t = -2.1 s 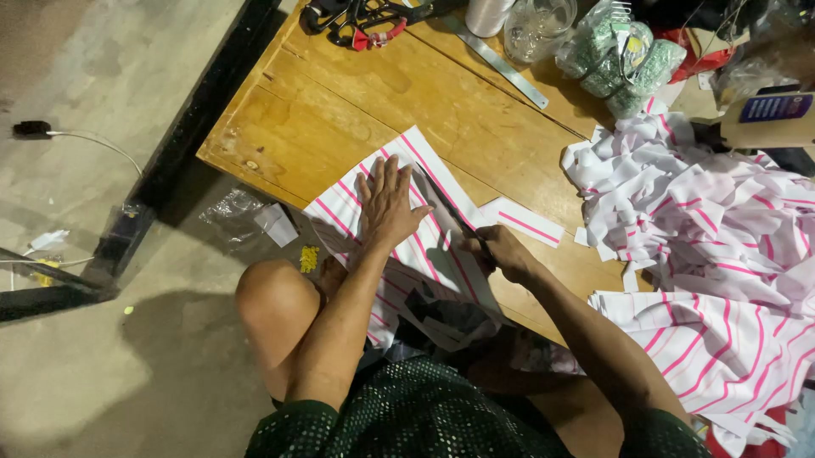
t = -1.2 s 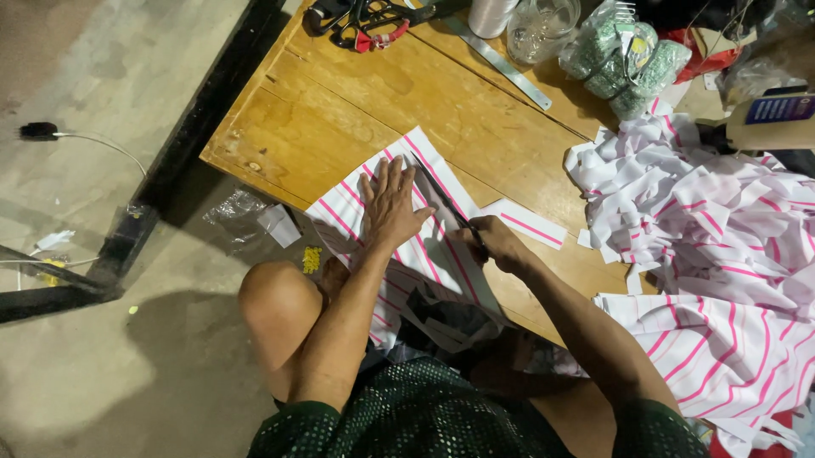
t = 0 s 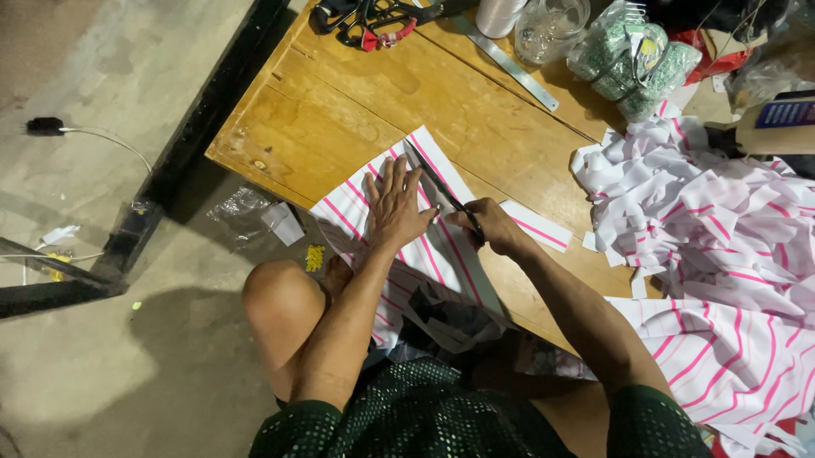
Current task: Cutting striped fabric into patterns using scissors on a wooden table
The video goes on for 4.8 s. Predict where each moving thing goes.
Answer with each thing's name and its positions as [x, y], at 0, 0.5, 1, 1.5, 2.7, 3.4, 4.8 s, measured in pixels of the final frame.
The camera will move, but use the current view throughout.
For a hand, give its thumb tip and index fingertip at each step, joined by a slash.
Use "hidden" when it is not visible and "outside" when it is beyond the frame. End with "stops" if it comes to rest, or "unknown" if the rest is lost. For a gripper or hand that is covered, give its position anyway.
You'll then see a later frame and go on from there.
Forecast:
black-handled tailor scissors: [452, 198] [448, 191] [545, 226] [565, 234] [568, 248] stops
white fabric panel with pink stripes: [402, 235] [403, 235] [400, 231] [412, 224] [407, 226] [407, 229] [407, 208]
narrow pink-striped fabric strip: [507, 210] [507, 210] [507, 210] [507, 210] [490, 241] hidden hidden
left hand: [435, 213]/[419, 171] [432, 213]/[419, 171] [439, 211]/[419, 171] [445, 213]/[431, 204] [435, 244]/[438, 212] [441, 239]/[430, 200] [415, 190]/[402, 145]
right hand: [446, 221]/[462, 231] [442, 214]/[456, 222] [556, 254]/[551, 261] [571, 276]/[582, 264] [500, 249]/[500, 239] [618, 223]/[634, 209] [496, 266]/[502, 233]

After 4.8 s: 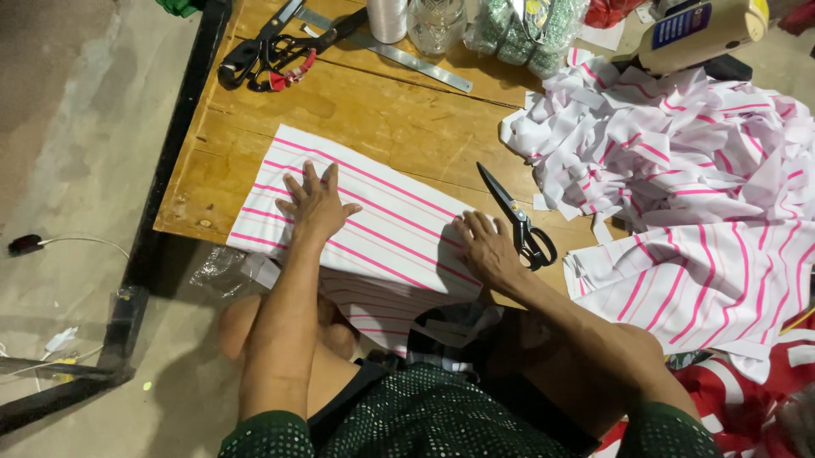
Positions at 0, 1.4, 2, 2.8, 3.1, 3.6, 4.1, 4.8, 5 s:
black-handled tailor scissors: [518, 218] [513, 212] [550, 257] [528, 255] [528, 252] [526, 253] [512, 247] [499, 243] [492, 242]
left hand: [356, 205]/[333, 167] [387, 223]/[361, 195] [422, 242]/[371, 205] [423, 245]/[374, 203] [424, 248]/[388, 208] [445, 252]/[416, 218] [451, 256]/[424, 222] stops
right hand: [460, 254]/[457, 221] [521, 250]/[534, 233] [560, 291]/[576, 296] [546, 281]/[557, 284] [540, 275]/[555, 278] [542, 273]/[557, 281] [523, 275]/[542, 273] [516, 266]/[532, 271] [508, 266]/[525, 269]

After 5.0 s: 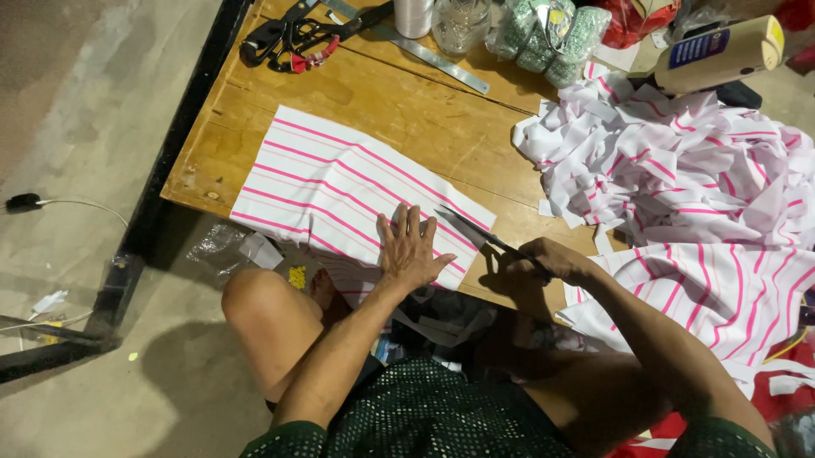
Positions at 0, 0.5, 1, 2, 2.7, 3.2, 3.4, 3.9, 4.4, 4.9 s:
black-handled tailor scissors: [495, 240] [492, 237] [476, 226] [457, 212] [479, 210] [489, 199] [489, 199] [495, 209] stops
white fabric panel with pink stripes: [362, 204] [360, 204] [359, 203] [359, 204] [360, 206] [367, 216] [371, 221] [371, 222] [365, 218] [361, 205]
left hand: [453, 258]/[432, 220] [454, 259]/[434, 221] [456, 259]/[436, 222] [454, 262]/[438, 224] [452, 255]/[431, 217] [458, 280]/[452, 250] [453, 280]/[451, 256] [422, 250]/[426, 252] [375, 192]/[341, 162] [397, 164]/[379, 125]
right hand: [509, 267]/[524, 272] [508, 258]/[519, 264] [491, 248]/[505, 256] [467, 235]/[484, 241] [511, 239]/[510, 235] [514, 239]/[518, 218] [518, 230]/[518, 225] [429, 254]/[430, 243] [414, 260]/[417, 247] [397, 272]/[407, 241]

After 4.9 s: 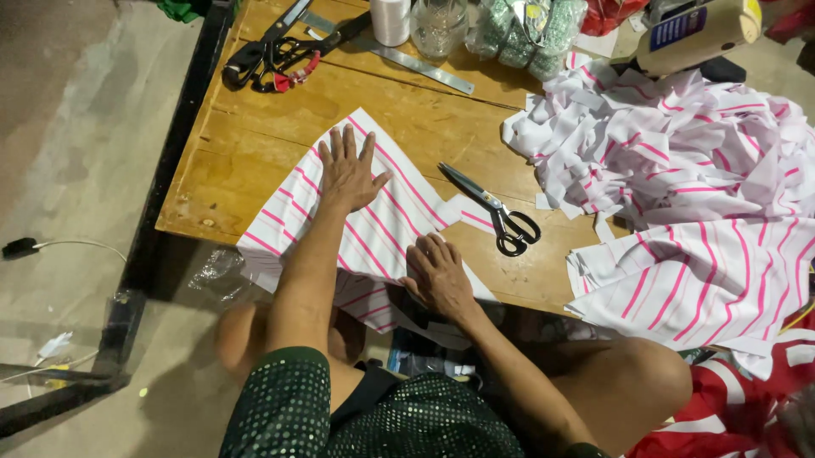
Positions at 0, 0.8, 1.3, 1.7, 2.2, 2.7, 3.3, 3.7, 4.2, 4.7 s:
black-handled tailor scissors: [494, 209] [494, 209] [494, 209] [494, 209] [494, 209] [485, 202] [472, 263] [459, 289] [446, 260] [441, 253]
white fabric panel with pink stripes: [359, 216] [357, 211] [360, 194] [358, 193] [362, 194] [370, 202] [364, 202] stops
left hand: [391, 172]/[370, 135] [338, 142]/[340, 141] [375, 89]/[375, 96] [410, 163]/[393, 133] [410, 197]/[399, 167] [425, 206]/[406, 169] [425, 209]/[407, 172] stops
right hand: [401, 280]/[409, 248] [400, 265]/[409, 227] [377, 233]/[394, 200] [382, 235]/[400, 203] [390, 245]/[398, 211] [507, 239]/[510, 220] [463, 300]/[477, 309] [452, 316]/[466, 330] [431, 280]/[443, 296] [430, 269]/[440, 285]

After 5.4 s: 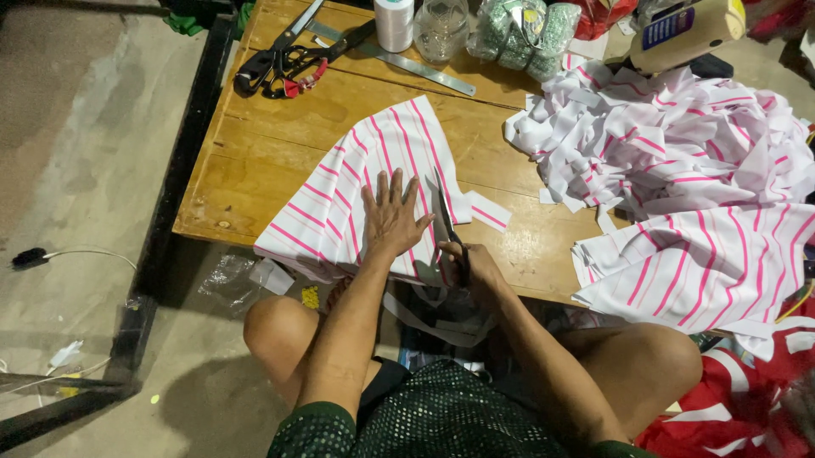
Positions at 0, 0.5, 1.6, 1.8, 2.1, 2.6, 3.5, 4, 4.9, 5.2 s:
black-handled tailor scissors: [448, 229] [447, 219] [443, 194] [444, 196] [445, 189] [442, 194] [443, 187] [440, 177] [437, 169] [435, 166]
left hand: [436, 215]/[415, 179] [435, 216]/[416, 180] [433, 221]/[417, 182] [429, 223]/[419, 184] [425, 228]/[419, 186] [428, 219]/[419, 188] [430, 201]/[415, 173] [427, 208]/[416, 175] stops
right hand: [437, 243]/[448, 259] [435, 235]/[446, 250] [436, 214]/[447, 232] [436, 214]/[446, 231] [438, 207]/[448, 224] [432, 216]/[443, 231] [433, 209]/[445, 224] [429, 198]/[443, 212] [425, 187]/[440, 203] [425, 183]/[438, 196]

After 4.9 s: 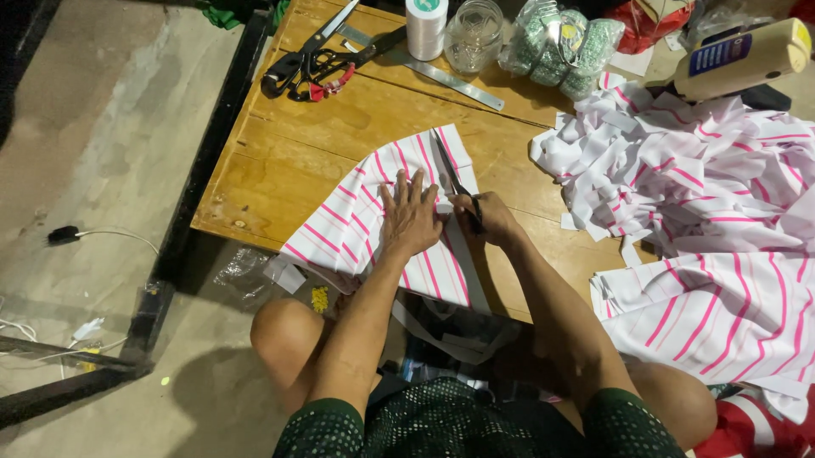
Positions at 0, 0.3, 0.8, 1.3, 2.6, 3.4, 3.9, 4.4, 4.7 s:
black-handled tailor scissors: [456, 186] [455, 182] [489, 207] [535, 217] [533, 228] stops
white fabric panel with pink stripes: [392, 226] [392, 226] [391, 227] [390, 224] [390, 224] [384, 211] [383, 202] [376, 201] [369, 187]
narrow pink-striped fabric strip: [470, 184] [470, 184] [470, 184] [470, 184] [691, 138] hidden hidden hidden hidden
left hand: [438, 224]/[435, 188] [439, 223]/[434, 188] [445, 218]/[434, 187] [445, 215]/[433, 185] [446, 214]/[434, 184] [446, 190]/[432, 156] [401, 224]/[365, 198] [427, 184]/[418, 152] [399, 166]/[372, 139]
right hand: [443, 202]/[457, 218] [444, 197]/[456, 210] [485, 231]/[490, 238] [538, 261]/[549, 251] [653, 139]/[696, 115] [420, 280]/[433, 241] [419, 262]/[437, 224] [426, 254]/[451, 221] [430, 248]/[451, 216]

